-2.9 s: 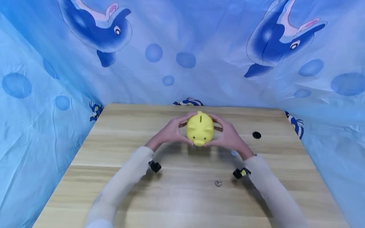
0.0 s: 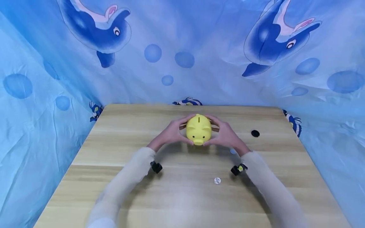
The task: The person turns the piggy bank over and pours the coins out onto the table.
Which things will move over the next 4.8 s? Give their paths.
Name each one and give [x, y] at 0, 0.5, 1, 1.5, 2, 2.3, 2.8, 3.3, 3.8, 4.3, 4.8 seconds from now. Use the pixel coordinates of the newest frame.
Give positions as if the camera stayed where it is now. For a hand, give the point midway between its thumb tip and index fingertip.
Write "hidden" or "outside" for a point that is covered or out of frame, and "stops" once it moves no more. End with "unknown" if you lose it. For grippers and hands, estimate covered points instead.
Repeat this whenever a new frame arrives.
yellow piggy bank: [198, 130] [200, 127] [199, 129] [200, 127] [198, 126] [200, 127] [199, 128] [200, 127] [201, 126] [203, 122] [201, 124]

